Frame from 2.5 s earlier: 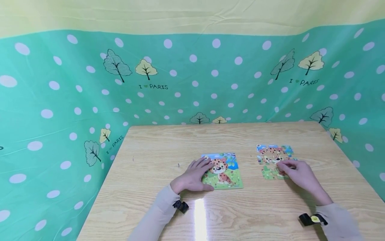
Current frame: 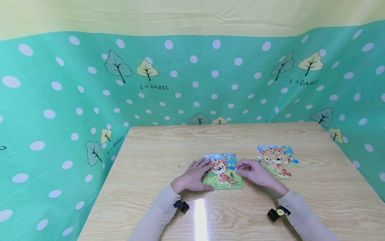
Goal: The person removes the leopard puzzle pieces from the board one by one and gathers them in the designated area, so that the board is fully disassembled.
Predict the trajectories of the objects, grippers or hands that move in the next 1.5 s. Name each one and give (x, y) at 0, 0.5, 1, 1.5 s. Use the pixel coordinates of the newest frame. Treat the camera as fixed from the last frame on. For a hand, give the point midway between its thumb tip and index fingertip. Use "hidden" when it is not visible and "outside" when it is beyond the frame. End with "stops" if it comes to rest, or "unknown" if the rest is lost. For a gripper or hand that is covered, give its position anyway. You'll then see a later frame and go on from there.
green corner puzzle piece with leopard tail: (235, 179) (246, 175) (257, 173) (268, 171)
right hand: (234, 171) (243, 166) (253, 164) (265, 162)

